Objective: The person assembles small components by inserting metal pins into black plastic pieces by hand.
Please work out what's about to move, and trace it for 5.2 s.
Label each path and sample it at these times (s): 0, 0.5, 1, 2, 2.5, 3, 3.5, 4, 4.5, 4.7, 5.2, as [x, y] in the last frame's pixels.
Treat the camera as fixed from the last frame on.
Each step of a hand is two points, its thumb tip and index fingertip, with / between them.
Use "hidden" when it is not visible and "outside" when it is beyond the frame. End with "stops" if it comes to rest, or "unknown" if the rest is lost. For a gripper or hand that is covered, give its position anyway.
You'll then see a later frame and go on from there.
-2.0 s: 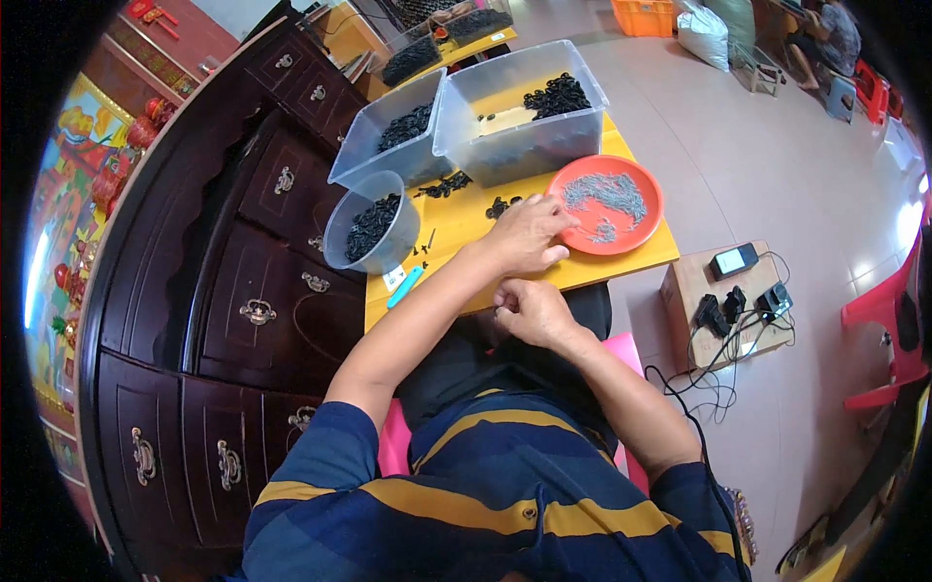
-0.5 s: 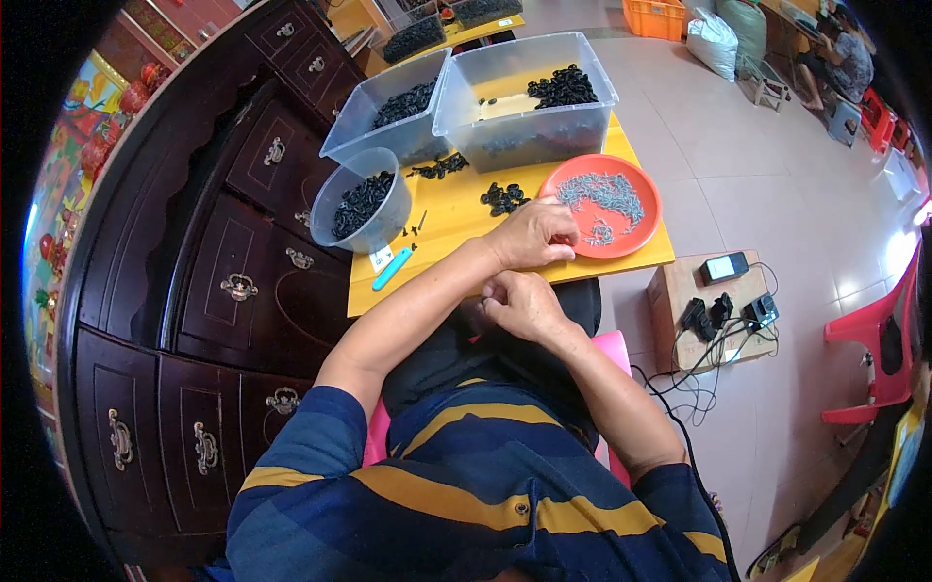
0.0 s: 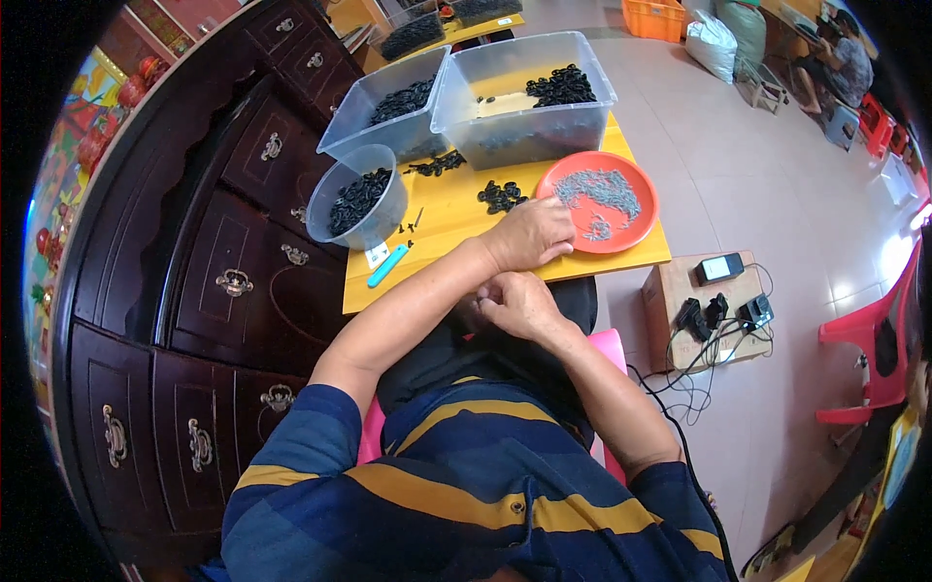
left hand: [568, 250]/[563, 241] [546, 252]/[543, 246] [563, 274]/[566, 267] [474, 304]/[475, 289] [462, 288]/[454, 256] [461, 279]/[463, 274] [459, 271]/[461, 274] [469, 271]/[471, 274] stops
right hand: [491, 303]/[491, 296] [492, 315]/[491, 310] [500, 364]/[499, 362] [491, 371]/[484, 367] [477, 289]/[471, 300] [484, 278]/[479, 288] [483, 278]/[478, 280] [493, 268]/[492, 274] [487, 278]/[485, 274] stops

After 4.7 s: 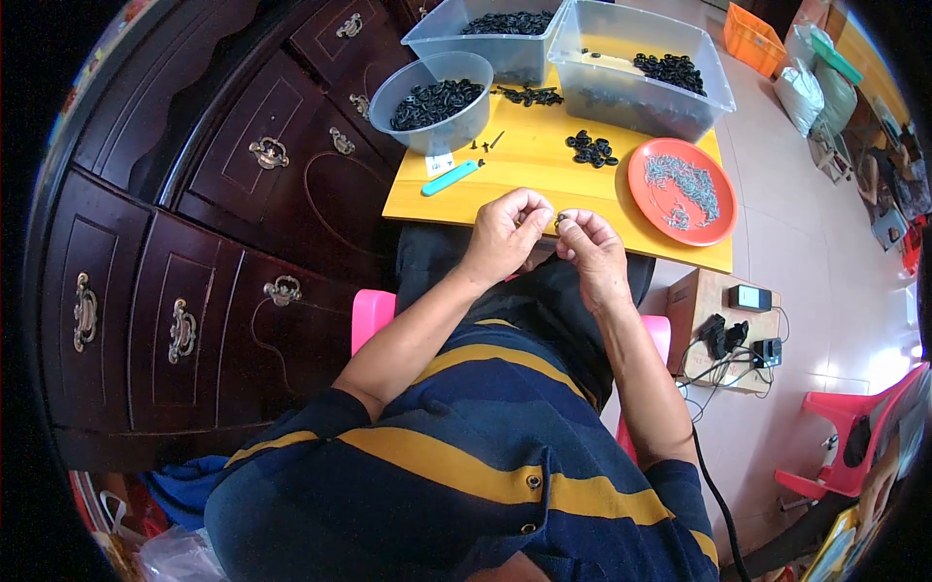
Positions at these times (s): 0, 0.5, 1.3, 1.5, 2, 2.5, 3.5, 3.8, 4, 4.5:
small black plastic piece: [561, 218] [560, 218] [563, 217] [564, 217] [574, 213] [580, 215] [577, 213] [576, 213] [574, 214] [566, 216]
tiny metal pin: [554, 217] [554, 217] [557, 216] [559, 217] [574, 211] [580, 212] [579, 210] [577, 210] [576, 211] [568, 213]
left hand: [548, 211]/[547, 216] [548, 216]/[547, 221] [551, 213]/[551, 218] [552, 217]/[552, 220] [556, 197]/[558, 191] [582, 171]/[582, 153] [558, 210]/[565, 197] [548, 215]/[553, 196] stops
right hand: [564, 222]/[561, 219] [563, 223]/[562, 219] [565, 221]/[564, 218] [565, 223]/[563, 220] [575, 217]/[574, 213] [583, 216]/[581, 210] [582, 216]/[579, 212] [581, 216]/[578, 212] [578, 216]/[575, 212] [570, 218]/[567, 217]

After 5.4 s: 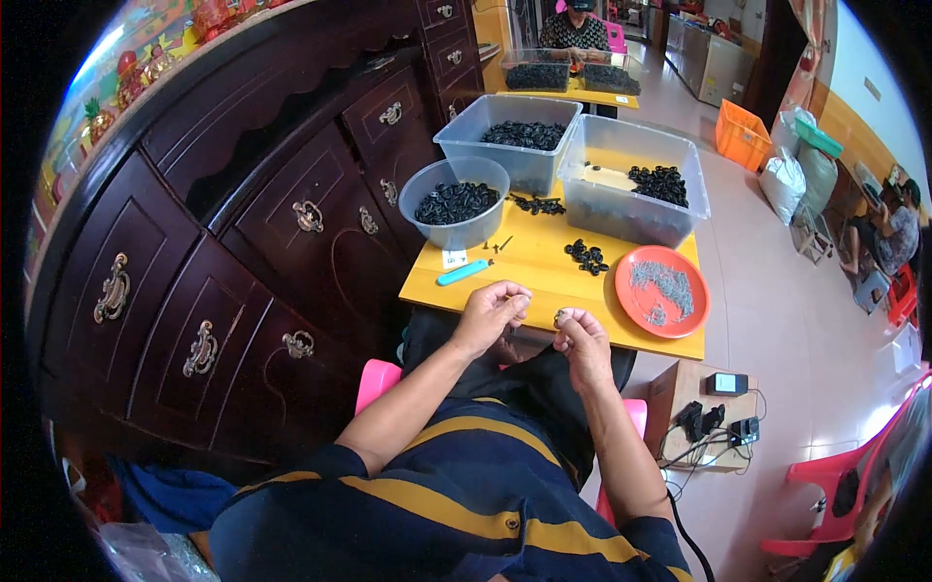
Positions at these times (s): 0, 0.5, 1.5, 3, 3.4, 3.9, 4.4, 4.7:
small black plastic piece: [510, 298] [511, 291] [533, 306] [541, 317] stops
left hand: [525, 301]/[531, 296] [522, 295]/[525, 287] [532, 314]/[542, 301] [534, 325]/[549, 311] [547, 330]/[553, 303] stops

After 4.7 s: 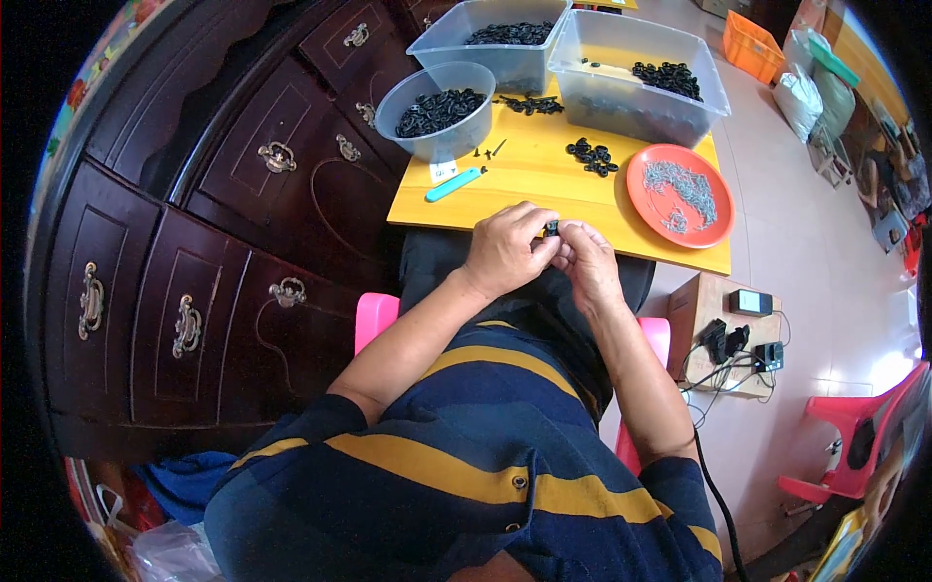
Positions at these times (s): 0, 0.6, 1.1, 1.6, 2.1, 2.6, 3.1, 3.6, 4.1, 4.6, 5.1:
left hand: [552, 239]/[551, 219] [550, 235]/[552, 221] [554, 239]/[556, 215] [554, 237]/[556, 220] [518, 241]/[520, 240] [550, 180]/[555, 173] [580, 186]/[587, 164] [579, 182]/[582, 171] [574, 186]/[573, 186] [587, 213]/[592, 210] [664, 196]/[665, 192]
right hand: [565, 223]/[560, 230] [563, 226]/[557, 230] [568, 222]/[559, 227] [564, 225]/[557, 231] [555, 232]/[553, 239] [556, 233]/[552, 239] [554, 229]/[550, 238] [553, 229]/[549, 237] [569, 222]/[561, 228] [597, 214]/[589, 215] [564, 221]/[560, 213]

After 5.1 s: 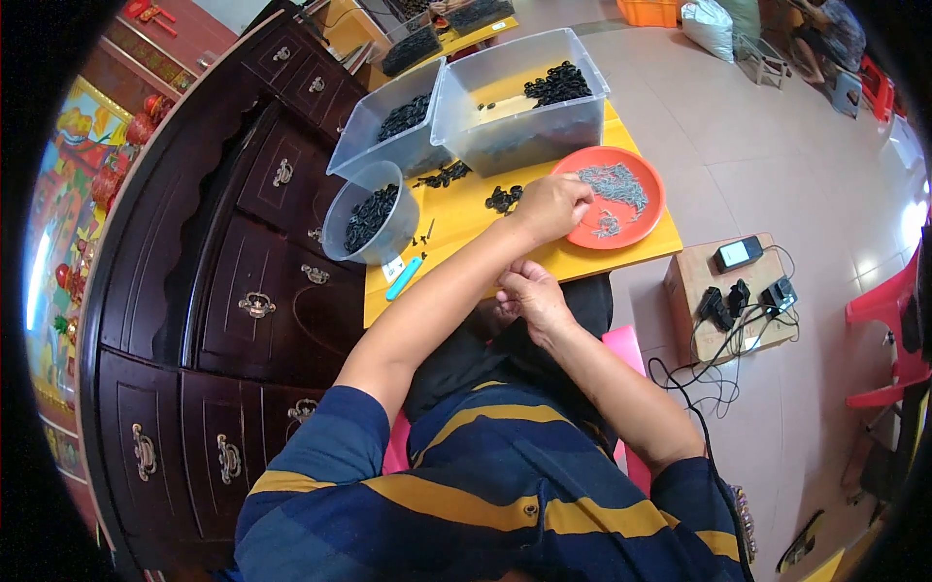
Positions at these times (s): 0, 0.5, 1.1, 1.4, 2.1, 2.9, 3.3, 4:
left hand: [586, 206]/[587, 201] [597, 206]/[593, 204] [534, 206]/[534, 201] [489, 254]/[493, 252] [485, 274]/[482, 259] [483, 278]/[481, 263] stops

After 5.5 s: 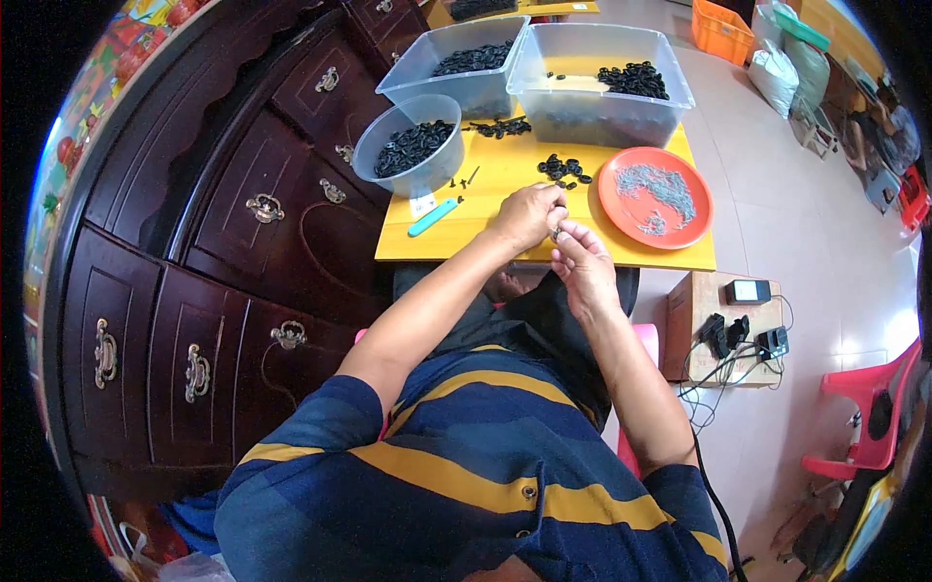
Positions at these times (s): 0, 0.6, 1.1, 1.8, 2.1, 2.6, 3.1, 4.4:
small black plastic piece: [556, 234] [571, 230] [572, 225] [565, 226] [566, 229] [559, 231] [549, 237] [534, 249]
small black plastic piece: hidden hidden [575, 281] [549, 257] [537, 246] [523, 241] [511, 236] [523, 245]
left hand: [562, 211]/[560, 203] [548, 243]/[554, 237] [570, 290]/[578, 273] [544, 263]/[553, 255] [537, 257]/[543, 246] [529, 250]/[531, 248] [513, 245]/[516, 228] [523, 256]/[528, 237]
right hand: [561, 234]/[562, 225] [575, 230]/[578, 222] [577, 227]/[578, 219] [574, 226]/[572, 216] [574, 228]/[573, 219] [565, 231]/[567, 220] [555, 236]/[556, 227] [540, 246]/[539, 238]

